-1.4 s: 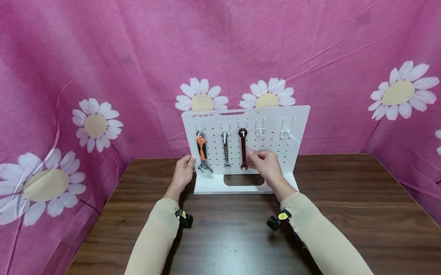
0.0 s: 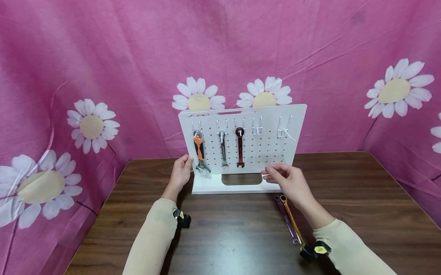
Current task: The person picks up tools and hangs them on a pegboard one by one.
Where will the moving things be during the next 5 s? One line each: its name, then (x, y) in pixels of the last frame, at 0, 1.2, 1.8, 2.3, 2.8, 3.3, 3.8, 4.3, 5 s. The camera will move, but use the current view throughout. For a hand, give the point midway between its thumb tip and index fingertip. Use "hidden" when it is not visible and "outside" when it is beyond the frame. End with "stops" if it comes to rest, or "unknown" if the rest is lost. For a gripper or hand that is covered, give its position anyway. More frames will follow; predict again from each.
gold combination wrench: (293, 222) (293, 222) (293, 222) (293, 222) (294, 224) (295, 224) (297, 224) (295, 220) (292, 210)
right hand: (272, 169) (286, 193) (292, 206) (295, 214) (294, 217) (297, 221) (297, 217) (294, 213) (292, 201)

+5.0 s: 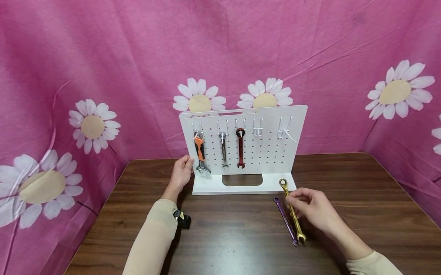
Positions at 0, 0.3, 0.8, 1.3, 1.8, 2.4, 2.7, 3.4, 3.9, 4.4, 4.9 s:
gold combination wrench: (292, 211) (289, 205) (282, 196) (275, 189) (268, 178) (266, 165) (264, 162) (261, 161) (261, 159) (259, 154) (257, 147)
right hand: (293, 202) (290, 197) (285, 188) (279, 181) (272, 170) (270, 156) (267, 154) (265, 153) (265, 152) (263, 147) (264, 147)

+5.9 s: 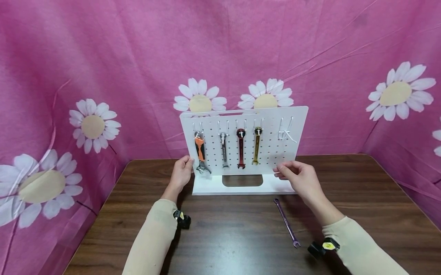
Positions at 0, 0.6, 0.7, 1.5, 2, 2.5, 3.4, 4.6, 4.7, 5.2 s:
right hand: (283, 166) (291, 177) (291, 179) (294, 193) (293, 203) (291, 214) (287, 222) (289, 220) (290, 220) (290, 215)

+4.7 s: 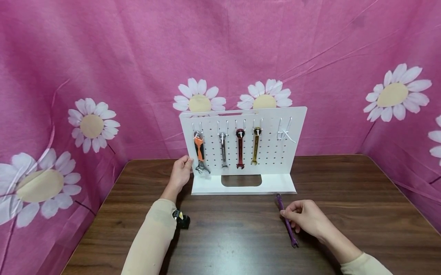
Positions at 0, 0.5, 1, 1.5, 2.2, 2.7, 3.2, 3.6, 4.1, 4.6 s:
purple combination wrench: (287, 220) (287, 217) (290, 207) (291, 197) (293, 184) (296, 175) (296, 167) (293, 165) (288, 157) (284, 150)
right hand: (288, 219) (289, 214) (292, 203) (294, 192) (298, 180) (301, 171) (302, 163) (297, 161) (292, 154) (289, 147)

